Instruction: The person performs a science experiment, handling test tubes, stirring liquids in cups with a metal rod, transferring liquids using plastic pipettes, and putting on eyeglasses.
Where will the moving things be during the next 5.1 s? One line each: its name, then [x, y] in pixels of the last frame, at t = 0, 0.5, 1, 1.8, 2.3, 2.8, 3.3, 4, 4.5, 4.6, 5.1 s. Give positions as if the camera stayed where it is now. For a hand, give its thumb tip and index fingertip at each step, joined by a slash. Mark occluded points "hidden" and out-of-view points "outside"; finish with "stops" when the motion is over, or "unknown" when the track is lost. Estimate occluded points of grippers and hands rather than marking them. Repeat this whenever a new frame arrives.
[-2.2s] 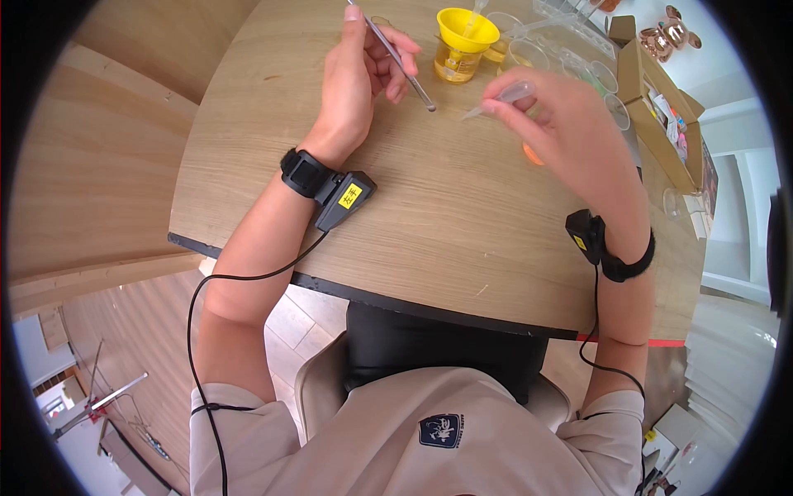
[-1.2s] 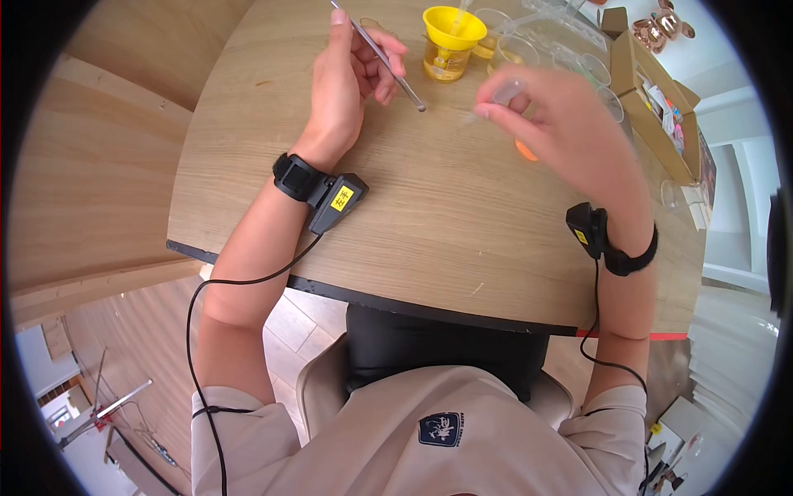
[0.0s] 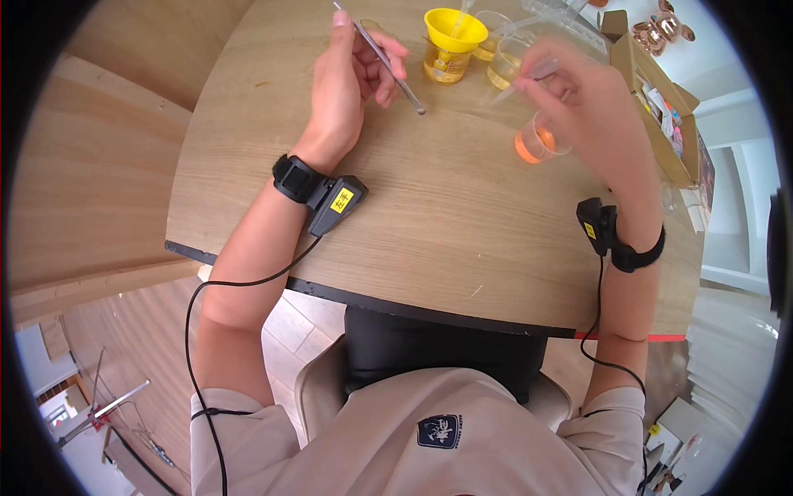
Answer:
clear plastic pipette: [524, 82] [523, 83] [507, 88] [515, 83] [534, 87] [528, 94] [513, 80] [522, 97] [470, 107] [473, 91] [496, 102]
right hand: [523, 89]/[533, 78] [525, 89]/[535, 79] [510, 94]/[519, 80] [518, 93]/[527, 83] [538, 81]/[549, 73] [531, 95]/[545, 87] [514, 87]/[526, 74] [525, 98]/[538, 90] [464, 118]/[476, 97] [471, 111]/[483, 98] [496, 108]/[505, 103]

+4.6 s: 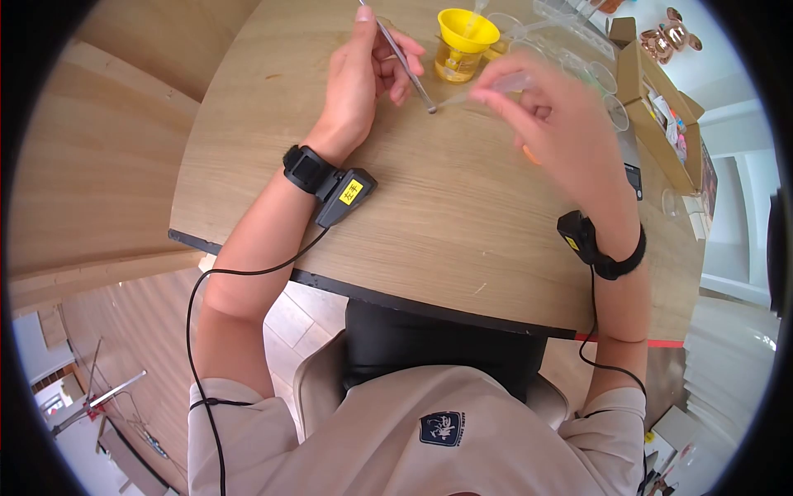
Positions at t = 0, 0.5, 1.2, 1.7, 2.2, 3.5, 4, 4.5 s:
clear plastic pipette: [483, 91] [505, 102] [503, 104] [512, 99] [493, 91] [501, 101] [507, 109] [499, 102]
right hand: [481, 110]/[494, 98] [505, 109]/[514, 103] [504, 114]/[504, 99] [517, 105]/[514, 81] [504, 91]/[506, 78] [500, 104]/[509, 97] [506, 115]/[522, 107] [497, 116]/[507, 105]

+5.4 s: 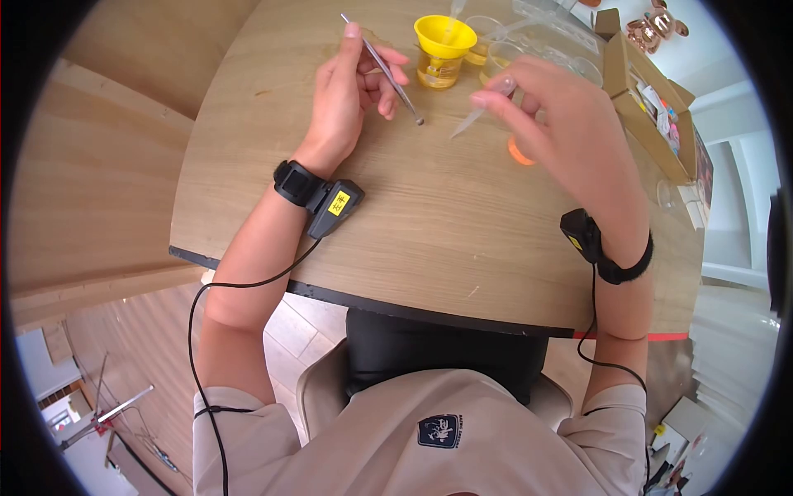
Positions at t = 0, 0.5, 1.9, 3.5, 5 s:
clear plastic pipette: [483, 107] [483, 107] [486, 117] [497, 100] [517, 96]
right hand: [485, 103]/[508, 101] [479, 107]/[507, 101] [487, 113]/[506, 106] [497, 98]/[516, 100] [510, 91]/[537, 98]

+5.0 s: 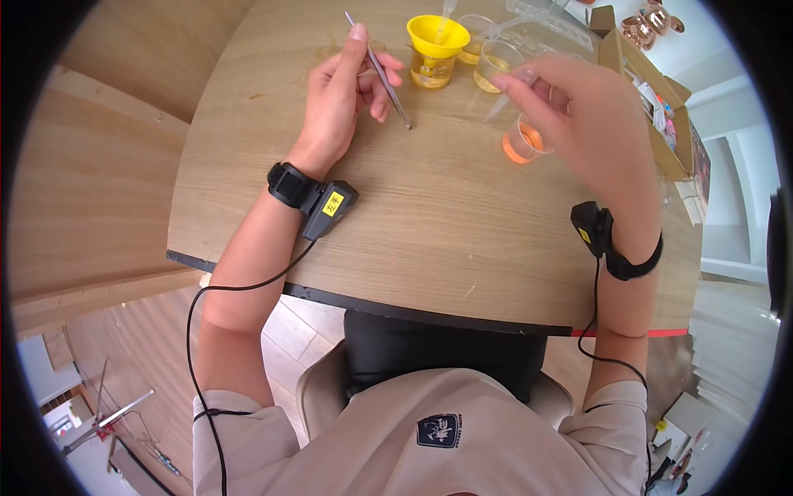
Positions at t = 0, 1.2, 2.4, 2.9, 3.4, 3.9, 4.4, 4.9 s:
clear plastic pipette: [509, 94] [511, 96] [479, 109] [483, 121] [490, 114] [495, 106] [492, 93] [484, 118]
right hand: [502, 89]/[530, 96] [519, 99]/[516, 88] [484, 114]/[485, 101] [483, 121]/[489, 111] [492, 112]/[494, 102] [497, 102]/[504, 95] [493, 102]/[501, 98] [481, 122]/[483, 115]

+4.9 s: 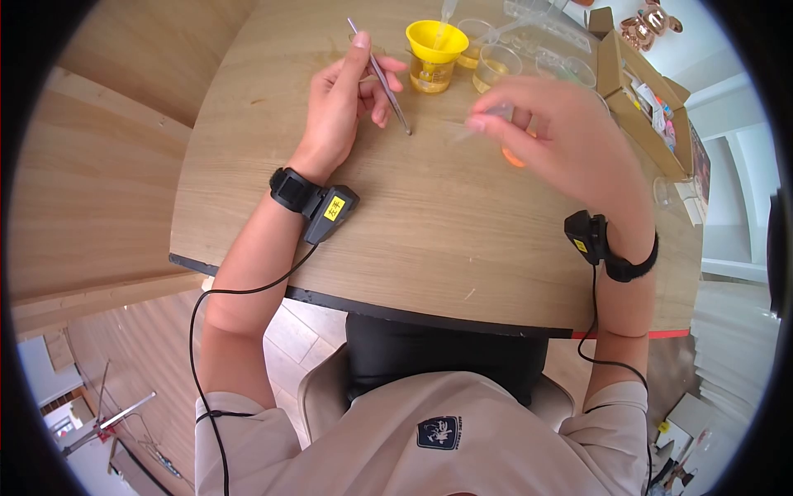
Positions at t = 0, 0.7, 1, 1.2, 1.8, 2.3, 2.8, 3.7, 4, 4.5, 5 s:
metal stirring rod: [380, 74] [418, 80] [434, 84] [420, 88] [447, 89] [373, 66] [345, 52] [347, 61] [361, 70] [377, 79] [375, 80]
clear plastic pipette: [484, 123] [623, 226] [621, 269] [611, 277] [607, 263] [525, 222] [485, 154] [570, 254] [626, 194] [609, 238] [625, 195]
left hand: [358, 38]/[403, 68] [404, 60]/[423, 53] [431, 69]/[430, 66] [418, 80]/[417, 72] [445, 85]/[445, 68] [355, 48]/[365, 51] [319, 43]/[332, 48] [315, 45]/[333, 51] [335, 48]/[350, 57] [361, 51]/[367, 68] [354, 53]/[367, 69]
right hand: [482, 126]/[484, 119] [643, 243]/[640, 228] [635, 290]/[633, 272] [626, 296]/[621, 278] [620, 285]/[617, 266] [550, 247]/[543, 225] [495, 185]/[503, 182] [587, 276]/[586, 255] [643, 208]/[647, 194] [618, 247]/[618, 235] [636, 193]/[631, 192]

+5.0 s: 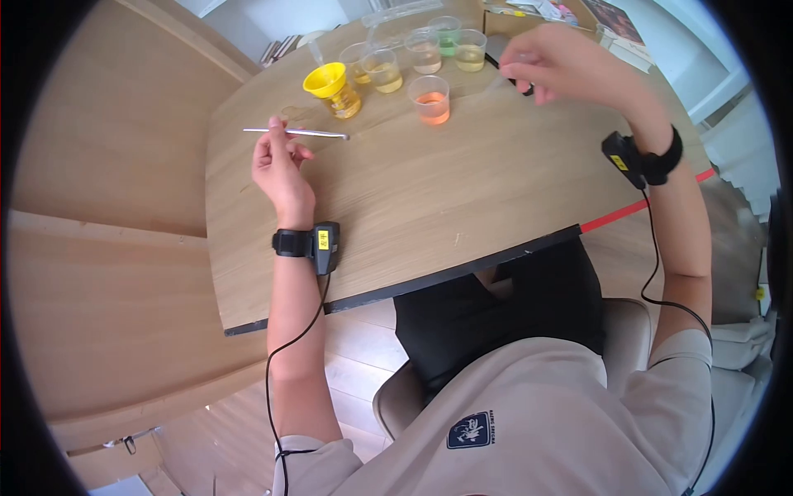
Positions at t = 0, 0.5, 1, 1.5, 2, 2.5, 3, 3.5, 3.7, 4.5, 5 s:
metal stirring rod: [296, 131] [301, 129] [302, 127] [304, 127] [305, 126] [307, 126] [307, 126] [307, 125] [307, 125] [309, 125] [314, 124]
clear plastic pipette: [506, 77] [509, 96] [496, 76] [491, 87] [512, 90] [465, 66] [473, 69] [471, 69] [465, 69] [476, 60] [484, 75]
right hand: [507, 67]/[512, 71] [514, 84]/[525, 92] [500, 63]/[512, 73] [490, 69]/[501, 81] [507, 65]/[523, 80] [469, 47]/[493, 60] [475, 47]/[503, 62] [466, 50]/[493, 52] [457, 57]/[484, 56] [471, 57]/[485, 52] [483, 72]/[495, 67]

